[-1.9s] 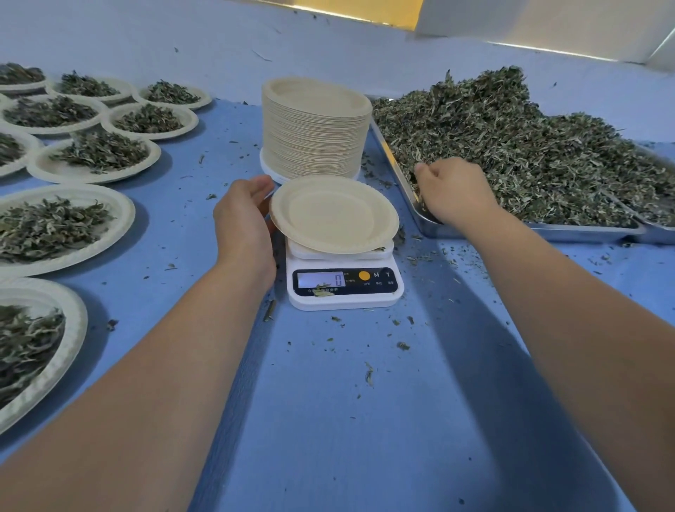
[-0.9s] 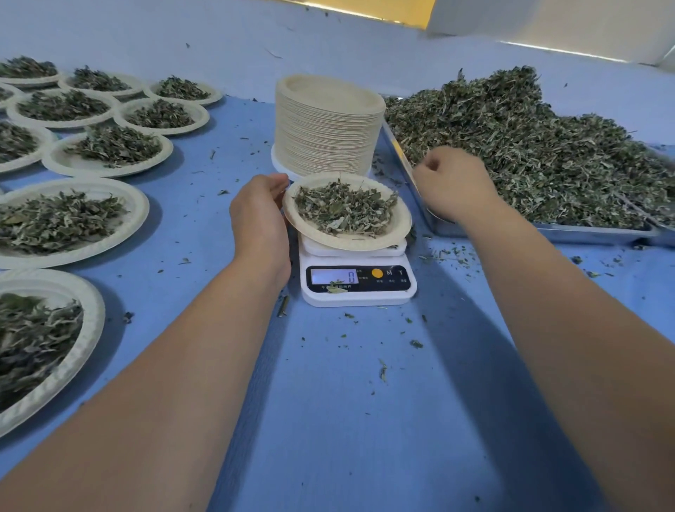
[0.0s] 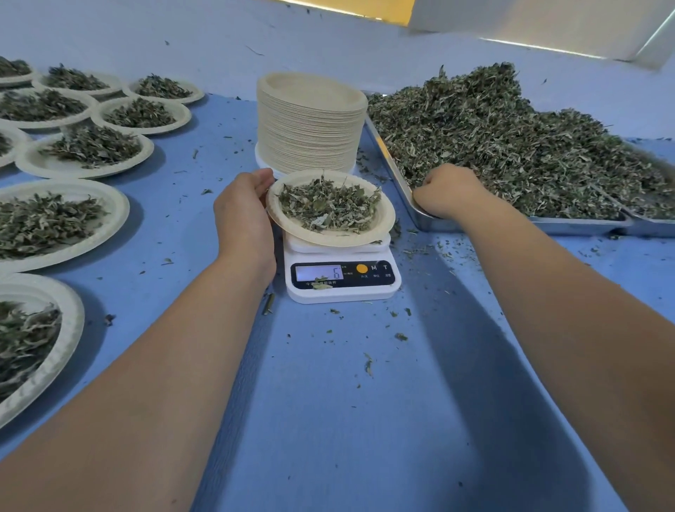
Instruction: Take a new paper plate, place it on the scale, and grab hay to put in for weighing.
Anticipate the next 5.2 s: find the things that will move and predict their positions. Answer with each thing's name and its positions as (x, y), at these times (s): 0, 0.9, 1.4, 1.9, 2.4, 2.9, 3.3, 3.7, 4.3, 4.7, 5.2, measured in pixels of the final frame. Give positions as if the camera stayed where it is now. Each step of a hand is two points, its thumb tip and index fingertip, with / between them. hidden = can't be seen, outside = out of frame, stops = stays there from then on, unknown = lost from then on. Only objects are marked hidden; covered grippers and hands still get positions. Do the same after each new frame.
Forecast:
left hand: (257, 184)/(274, 174) (256, 183)/(273, 173) (255, 186)/(273, 177) (258, 185)/(275, 181) (259, 185)/(277, 180) (259, 187)/(279, 182) (257, 188)/(276, 181) (257, 188)/(277, 183) (270, 188)/(280, 184) stops
right hand: (426, 193)/(435, 202) (432, 167)/(419, 166) (334, 151)/(327, 146) (375, 156)/(340, 132) (355, 189)/(331, 167) (352, 192)/(338, 179) (359, 174)/(350, 172) (374, 165)/(359, 168) (404, 189)/(428, 221) (397, 187)/(432, 219) (404, 181)/(428, 218)

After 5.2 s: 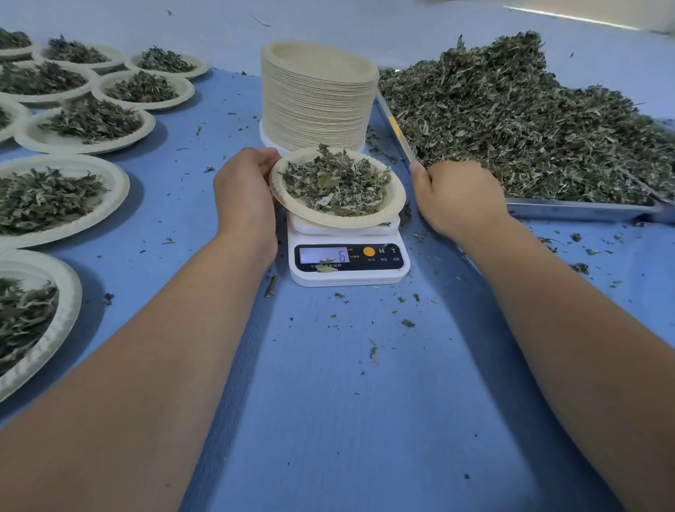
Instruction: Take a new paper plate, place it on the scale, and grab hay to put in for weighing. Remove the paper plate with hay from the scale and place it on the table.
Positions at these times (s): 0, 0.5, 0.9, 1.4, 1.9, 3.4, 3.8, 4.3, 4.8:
beige paper plate: (337, 187) (337, 187) (337, 187) (337, 187) (337, 187) (197, 115) (152, 44) (210, 55) (229, 68)
bunch of dried green hay: (335, 183) (335, 183) (335, 183) (335, 183) (335, 183) (201, 111) (157, 43) (215, 54) (233, 67)
left hand: (270, 163)/(286, 161) (266, 163)/(285, 159) (275, 163)/(283, 160) (274, 158)/(273, 159) (275, 161)/(280, 159) (115, 109)/(128, 92) (159, 98)/(173, 72) (157, 107)/(170, 96) (160, 106)/(175, 89)
right hand: (417, 160)/(441, 200) (396, 97)/(425, 144) (331, 114)/(323, 124) (417, 126)/(416, 143) (417, 127)/(441, 165) (217, 153)/(244, 136) (150, 65)/(180, 66) (196, 66)/(220, 74) (216, 75)/(235, 79)

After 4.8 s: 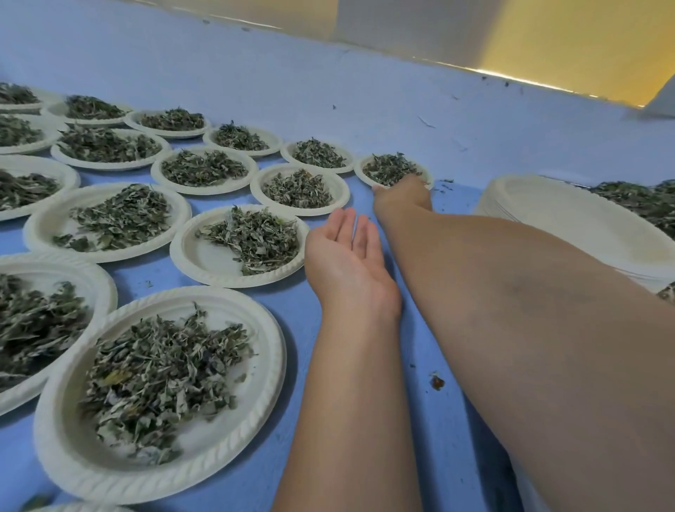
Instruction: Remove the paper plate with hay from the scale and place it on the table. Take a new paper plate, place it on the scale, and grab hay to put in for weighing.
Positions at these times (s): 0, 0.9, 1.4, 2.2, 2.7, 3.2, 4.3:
beige paper plate: (585, 224) (585, 224) (585, 224) (585, 224) (608, 223) (596, 209) (604, 221)
left hand: (330, 231)/(349, 210) (342, 237)/(363, 216) (442, 204)/(461, 204) (639, 260)/(597, 277) (622, 245)/(604, 273) (631, 230)/(610, 220) (631, 261)/outside
right hand: (381, 183)/(397, 185) (372, 172)/(389, 168) (446, 166)/(442, 152) outside outside outside outside

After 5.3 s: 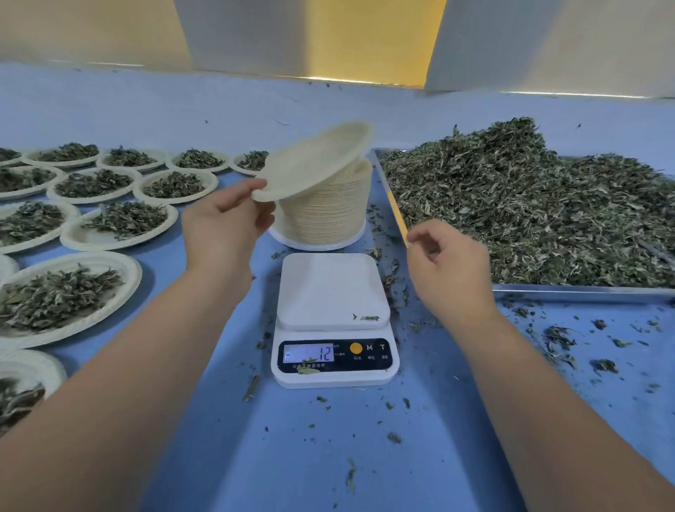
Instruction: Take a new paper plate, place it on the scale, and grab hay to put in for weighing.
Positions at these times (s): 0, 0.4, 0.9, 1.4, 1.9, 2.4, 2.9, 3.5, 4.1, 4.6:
beige paper plate: (313, 162) (315, 222) (324, 280) (311, 275) (316, 276) stops
bunch of dried green hay: hidden hidden hidden hidden hidden hidden hidden hidden (407, 205) (323, 281)
left hand: (252, 205)/(263, 186) (235, 271)/(257, 238) (257, 277)/(272, 265) (249, 277)/(273, 257) (264, 277)/(263, 245) (260, 271)/(259, 249) (256, 269)/(263, 252) (254, 269)/(255, 249) (255, 269)/(258, 248) (259, 271)/(261, 245)
right hand: (418, 244)/(406, 238) (438, 248)/(449, 259) (441, 253)/(445, 264) (433, 253)/(441, 270) (440, 256)/(439, 270) (423, 245)/(428, 247) (415, 237)/(434, 269) (405, 247)/(436, 273) (392, 192)/(408, 228) (334, 221)/(331, 235)

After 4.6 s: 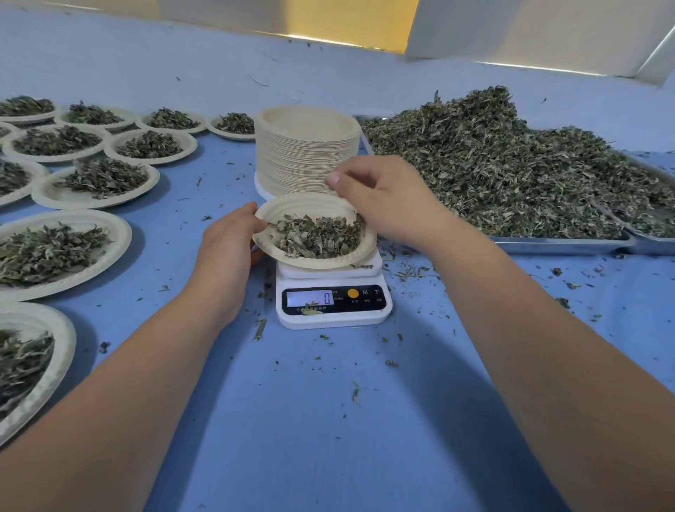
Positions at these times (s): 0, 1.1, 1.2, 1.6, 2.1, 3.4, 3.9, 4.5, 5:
beige paper plate: (314, 231) (315, 231) (315, 231) (315, 231) (315, 231) (317, 231) (287, 218) (139, 137) (207, 136)
bunch of dried green hay: (317, 235) (317, 235) (317, 235) (317, 235) (317, 235) (318, 229) (288, 216) (137, 135) (204, 134)
left hand: (259, 224)/(255, 202) (262, 228)/(257, 204) (263, 228)/(258, 205) (259, 219)/(253, 201) (264, 218)/(259, 207) (264, 226)/(256, 203) (234, 208)/(231, 202) (81, 126)/(90, 114) (129, 127)/(144, 129)
right hand: (333, 174)/(329, 189) (407, 204)/(427, 235) (405, 203)/(428, 235) (408, 179)/(427, 213) (335, 120)/(343, 167) (382, 206)/(378, 212) (337, 206)/(338, 217) (152, 161)/(176, 159) (196, 150)/(217, 153)

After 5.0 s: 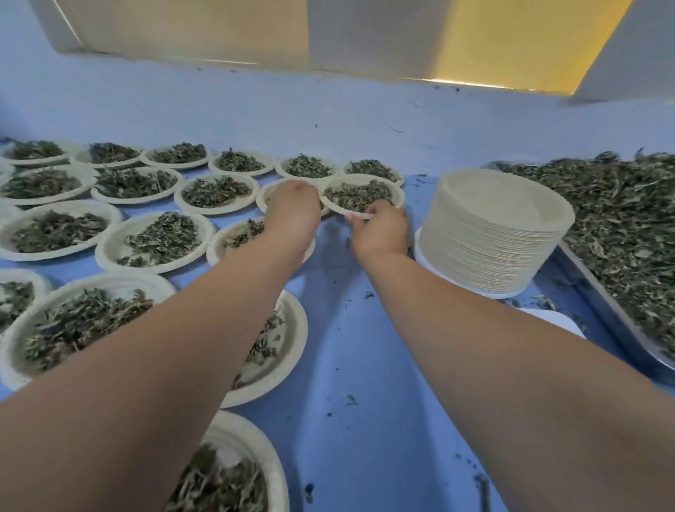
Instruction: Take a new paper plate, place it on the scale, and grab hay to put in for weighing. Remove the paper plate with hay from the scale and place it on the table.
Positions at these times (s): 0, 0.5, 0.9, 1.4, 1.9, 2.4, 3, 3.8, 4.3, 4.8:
beige paper plate: (362, 196) (381, 204) stops
beige paper plate: (505, 201) (505, 201) (505, 201) (505, 201) (505, 201) (522, 201) (581, 211) (551, 319) (529, 345) (531, 347)
bunch of dried green hay: (360, 194) (379, 202) stops
left hand: (303, 194)/(309, 193) (302, 205)/(308, 200) (318, 203)/(320, 197) (485, 189)/(497, 173) (531, 222)/(507, 218) (519, 217)/(520, 235) (599, 236)/(582, 235) (490, 286)/(479, 281) (475, 307)/(449, 303) (469, 301)/(449, 282)
right hand: (351, 211)/(367, 213) (366, 220)/(391, 219) (354, 222)/(371, 208) (520, 250)/(500, 202) (660, 327)/(654, 290) (659, 334)/(656, 299) (672, 323)/outside (644, 349)/(645, 351) (625, 346)/(655, 412) (631, 307)/(641, 331)

